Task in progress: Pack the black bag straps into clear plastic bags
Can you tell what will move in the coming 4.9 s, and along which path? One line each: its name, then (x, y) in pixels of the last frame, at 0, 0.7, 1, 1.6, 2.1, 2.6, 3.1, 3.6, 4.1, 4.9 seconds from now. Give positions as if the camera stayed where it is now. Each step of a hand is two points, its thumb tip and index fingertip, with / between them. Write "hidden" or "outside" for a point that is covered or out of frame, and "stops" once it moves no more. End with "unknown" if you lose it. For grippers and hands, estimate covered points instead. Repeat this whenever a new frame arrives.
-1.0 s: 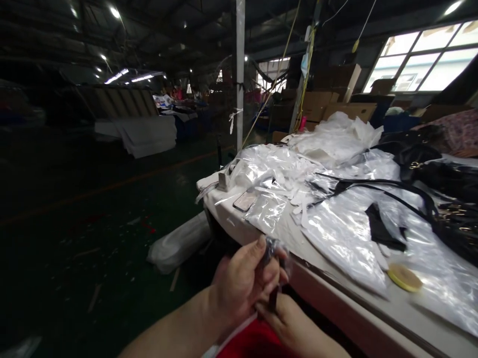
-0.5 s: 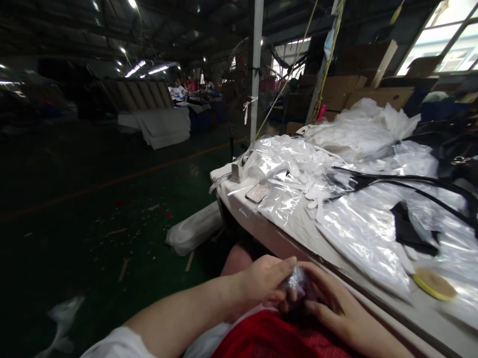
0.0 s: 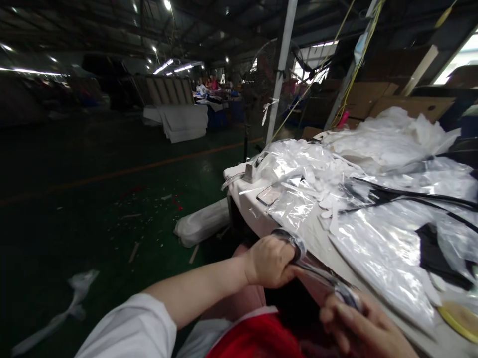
black strap in clear plastic sleeve: (302, 259) (273, 225) (281, 229) (301, 295) (296, 287) (294, 288) (290, 328) (297, 329) (287, 338) (288, 349)
white serrated tie strip: hidden hidden hidden hidden hidden hidden hidden (335, 212) (326, 284) (303, 326)
left hand: (310, 269)/(295, 264) (256, 199)/(264, 220) (266, 195)/(284, 205) (311, 303)/(287, 305) (291, 252)/(298, 279) (293, 256)/(297, 267) (300, 304)/(300, 317) (297, 310)/(298, 323) (296, 300)/(297, 320) (300, 311)/(300, 322)
right hand: (325, 302)/(312, 318) (310, 282)/(302, 279) (282, 297)/(272, 309) (311, 299)/(314, 310) (300, 285)/(296, 294) (292, 297)/(288, 289) (298, 320)/(296, 318) (330, 219)/(336, 217) (309, 288)/(310, 293) (294, 331)/(292, 332)

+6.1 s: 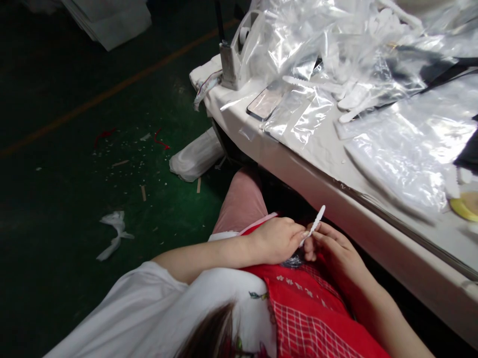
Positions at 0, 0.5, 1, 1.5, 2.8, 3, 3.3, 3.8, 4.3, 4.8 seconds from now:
black strap in clear plastic sleeve: (296, 258) (294, 256) (293, 256) (296, 251) (289, 244) (291, 242) (287, 243) (295, 248) (297, 249) (302, 246)
white serrated tie strip: (313, 226) (312, 226) (312, 230) (300, 222) (294, 224) (293, 225) (289, 227) (301, 237) stops
white serrated tie strip: hidden hidden (322, 229) outside (353, 150) stops
left hand: (307, 234)/(303, 249) (305, 233)/(303, 249) (300, 231)/(297, 244) (300, 229)/(298, 243) (302, 215)/(300, 228) (303, 216)/(301, 229) (300, 216)/(298, 227) (301, 223)/(297, 240) (308, 229)/(301, 240) (309, 223)/(298, 236)
right hand: (311, 232)/(307, 238) (310, 232)/(305, 236) (304, 232)/(298, 227) (477, 173)/outside (308, 253)/(306, 242) (292, 262)/(283, 256) (298, 257)/(288, 246) (307, 228)/(305, 229) (312, 224)/(305, 231) (316, 216)/(312, 231)

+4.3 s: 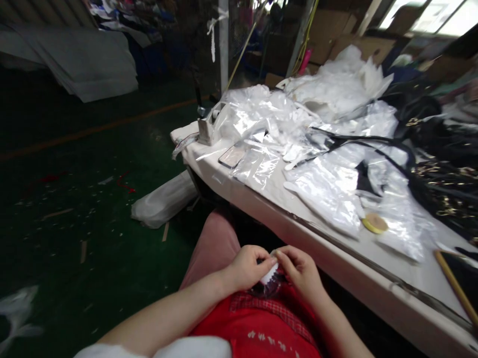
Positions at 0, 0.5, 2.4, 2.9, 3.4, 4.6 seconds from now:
white serrated tie strip: (297, 189) (297, 189) (297, 189) (296, 189) (290, 160) (292, 170)
left hand: (276, 259)/(272, 272) (277, 253)/(269, 268) (270, 241)/(269, 253) (260, 247)/(255, 253) unknown

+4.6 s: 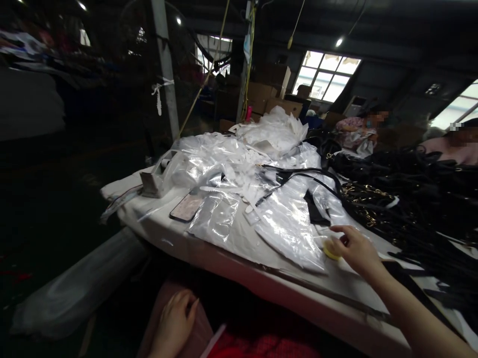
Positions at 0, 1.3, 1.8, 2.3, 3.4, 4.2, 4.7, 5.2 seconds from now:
long clear plastic sleeve: hidden (327, 246) hidden hidden (282, 291) (267, 306) (265, 320) (267, 324)
right hand: (332, 237)/(329, 231) (326, 269)/(314, 263) unknown

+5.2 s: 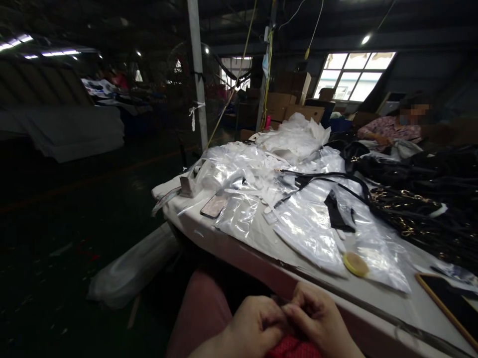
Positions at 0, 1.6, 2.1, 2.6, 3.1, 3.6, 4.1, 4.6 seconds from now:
long clear plastic sleeve: (282, 307) hidden hidden hidden (284, 313) (290, 319) (286, 320) (295, 328)
black strap with gold clasps: hidden (330, 174) (321, 174) (334, 187) (372, 236) (365, 235) (330, 228) (330, 224)
right hand: (285, 302)/(296, 320) (301, 193)/(299, 196) (284, 189)/(284, 191) (316, 201)/(317, 203) (357, 274)/(352, 269) (346, 274)/(342, 275) (317, 270)/(310, 268) (311, 267)/(306, 261)

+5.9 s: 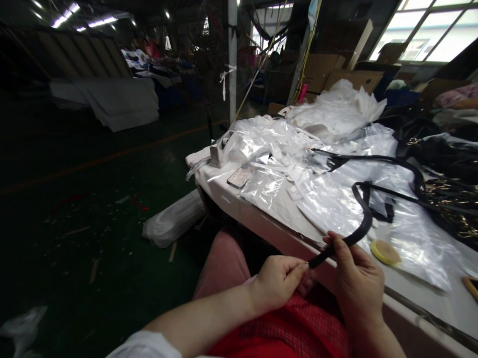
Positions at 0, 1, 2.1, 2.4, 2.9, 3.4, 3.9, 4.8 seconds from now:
long clear plastic sleeve: (305, 280) (295, 263) (303, 248) (291, 252) (297, 247) (304, 242) (329, 212) (339, 209)
black strap with gold clasps: (364, 204) (420, 217) (424, 239) (410, 241) (372, 241) (345, 237) (350, 217) (415, 157)
left hand: (311, 267)/(318, 281) (292, 247)/(297, 261) (301, 240)/(301, 253) (291, 241)/(288, 255) (299, 234)/(298, 250) (303, 230)/(303, 246) (327, 193)/(327, 212) (424, 129)/(413, 166)
right hand: (334, 240)/(331, 233) (355, 222)/(324, 220) (345, 224)/(312, 218) (366, 226)/(335, 221) (354, 225)/(333, 219) (332, 225)/(313, 221) (345, 210)/(318, 218) (449, 125)/(410, 122)

